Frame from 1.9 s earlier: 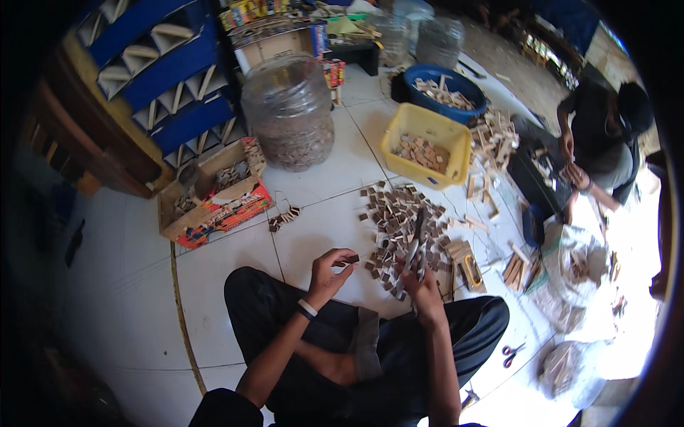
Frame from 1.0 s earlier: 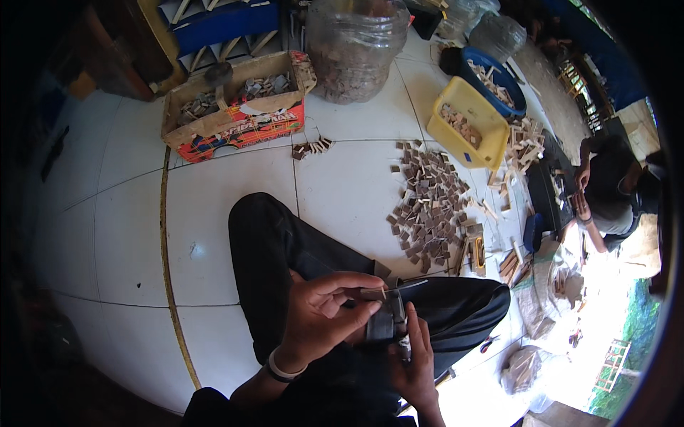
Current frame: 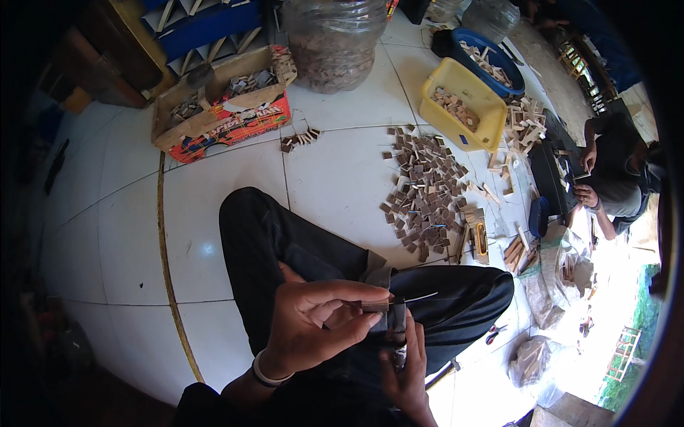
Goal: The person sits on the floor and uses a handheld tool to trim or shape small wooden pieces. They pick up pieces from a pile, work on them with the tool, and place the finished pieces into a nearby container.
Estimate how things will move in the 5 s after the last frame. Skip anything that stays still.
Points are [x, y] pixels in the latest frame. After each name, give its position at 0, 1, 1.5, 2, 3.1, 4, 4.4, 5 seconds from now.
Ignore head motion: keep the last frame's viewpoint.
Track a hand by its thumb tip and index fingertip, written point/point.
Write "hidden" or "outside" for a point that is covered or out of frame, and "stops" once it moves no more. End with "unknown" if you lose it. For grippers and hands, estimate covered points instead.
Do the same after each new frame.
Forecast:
metal pliers: [398, 329] [397, 323] [395, 321] [365, 314] [374, 316] [367, 312] [402, 298] [386, 316]
small brown wooden square with wire pin: [375, 305] [382, 297] [377, 292] [343, 289] [336, 272] [353, 290] [337, 269] [347, 273]
left hand: [370, 320]/[380, 288] [380, 312]/[388, 279] [376, 309]/[381, 275] [350, 292]/[349, 268] [343, 279]/[340, 254] [352, 289]/[354, 264] [345, 275]/[338, 248] [354, 280]/[352, 254]
right hand: [382, 351]/[404, 310] [379, 350]/[400, 307] [374, 351]/[395, 307] [362, 353]/[378, 301] [367, 343]/[383, 300] [377, 358]/[382, 303] [395, 337]/[416, 289] [388, 344]/[397, 298]

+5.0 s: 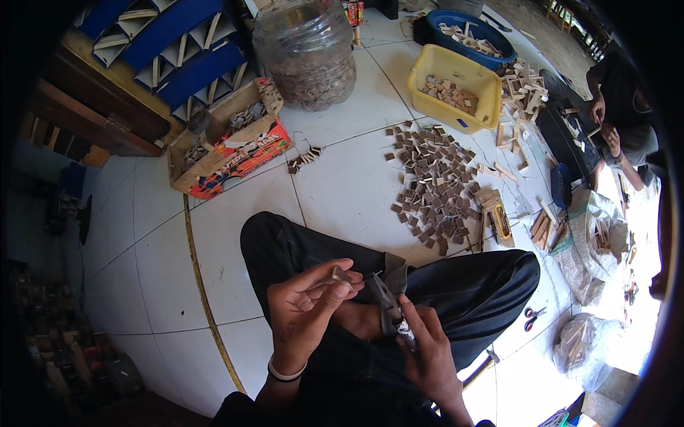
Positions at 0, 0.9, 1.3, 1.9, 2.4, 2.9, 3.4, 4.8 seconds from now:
metal pliers: [395, 315] [406, 315] [402, 314] [397, 328] [402, 323] [402, 328] [412, 318] [415, 321]
small brown wooden square with wire pin: [342, 276] [342, 275] [342, 283] [342, 278] [351, 268] [347, 282] [340, 272] [377, 302]
left hand: [347, 282]/[346, 259] [353, 285]/[354, 262] [378, 290]/[377, 256] [372, 297]/[377, 278] [351, 274]/[365, 250] [342, 277]/[370, 275] [348, 283]/[355, 257] [385, 311]/[394, 287]
right hand: [404, 342]/[401, 295] [409, 343]/[411, 298] [403, 344]/[406, 300] [386, 372]/[377, 341] [388, 363]/[383, 346] [393, 366]/[388, 326] [399, 352]/[406, 313] [387, 348]/[391, 343]

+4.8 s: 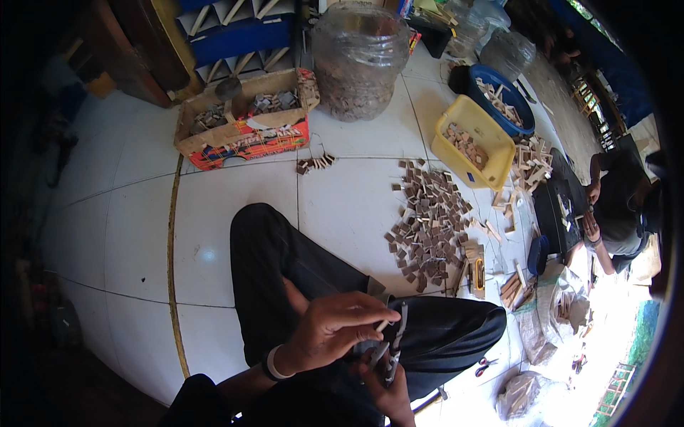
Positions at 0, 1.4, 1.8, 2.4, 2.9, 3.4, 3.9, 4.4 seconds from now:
metal pliers: [390, 347] [471, 322] [469, 321] [475, 322] [452, 324] [424, 324] [518, 399] hidden
small brown wooden square with wire pin: [382, 326] [289, 172] stops
left hand: [381, 334]/[395, 313] [288, 172]/[290, 172] [293, 178]/[287, 172] [297, 180]/[276, 162] [276, 238]/[262, 211] [266, 274]/[246, 246] [233, 257]/[227, 239] [213, 190]/[216, 176]
right hand: [359, 367]/[362, 363] [477, 331]/[472, 315] [474, 331]/[469, 316] [469, 329]/[464, 314] [453, 272]/[444, 257] [422, 318]/[421, 299] [487, 406]/[502, 365] [388, 380]/[413, 367]

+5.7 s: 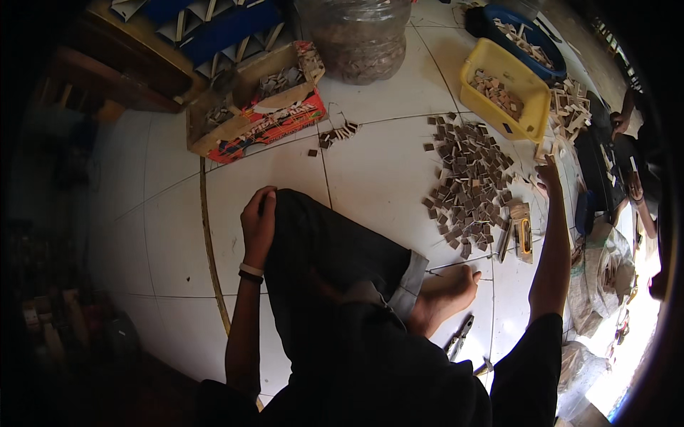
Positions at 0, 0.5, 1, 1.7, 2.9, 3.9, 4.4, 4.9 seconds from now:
small brown wooden square with wire pin: [312, 153] [312, 153] [312, 156] [337, 164] stops
L-shaped pale wooden piece: [542, 153] [551, 156] [371, 187] [376, 168] [368, 168] [364, 174] [370, 165] [364, 164]
left hand: [272, 193]/[274, 190] [303, 159]/[301, 151] [309, 163]/[310, 152] [337, 169]/[338, 163] [344, 174]/[345, 170] [342, 169]/[343, 167] stops
right hand: [534, 168]/[543, 154] [542, 167]/[550, 166] [393, 198]/[396, 181] [396, 175]/[398, 171] [388, 176]/[391, 173] [380, 184]/[377, 164] [385, 175]/[384, 166] [379, 174]/[379, 166]

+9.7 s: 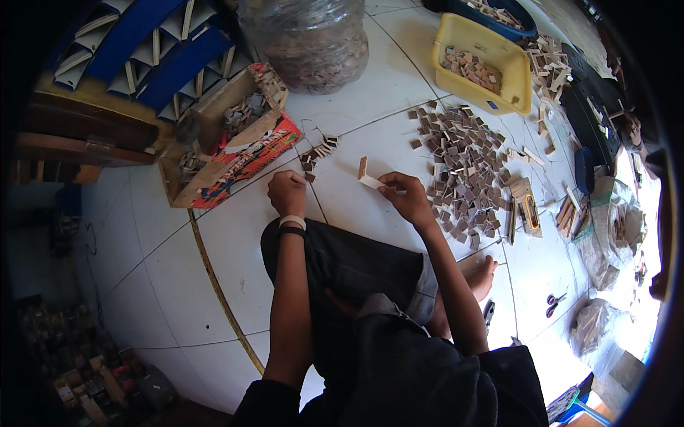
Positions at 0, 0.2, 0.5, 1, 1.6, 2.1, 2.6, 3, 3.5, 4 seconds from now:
metal pliers: [488, 314] [488, 314] [488, 314] [488, 314] [488, 314] [488, 314] [488, 314] [488, 314] [488, 314] [516, 271]
small brown wooden square with wire pin: [309, 177] [309, 178] [307, 174] [301, 170] hidden hidden [308, 162] [423, 202] [402, 207] [417, 224]
L-shaped pale wooden piece: [369, 178] [370, 178] [370, 176] [374, 175] [531, 156] [544, 170] [543, 188] stops
left hand: [298, 183]/[301, 183] [303, 184]/[301, 184] [311, 178]/[302, 182] [301, 171]/[296, 175] [287, 169]/[284, 168] [290, 170]/[289, 169] [311, 166]/[312, 162] [421, 207]/[425, 195] [409, 211]/[412, 203] [425, 227]/[428, 217]
right hand: [379, 188]/[379, 181] [381, 188]/[380, 182] [381, 187]/[380, 180] [387, 186]/[386, 179] [536, 169]/[537, 166] [548, 176]/[548, 174] [538, 215]/[545, 201] [488, 323]/[518, 309] [468, 319]/[478, 311] [491, 271]/[498, 257]

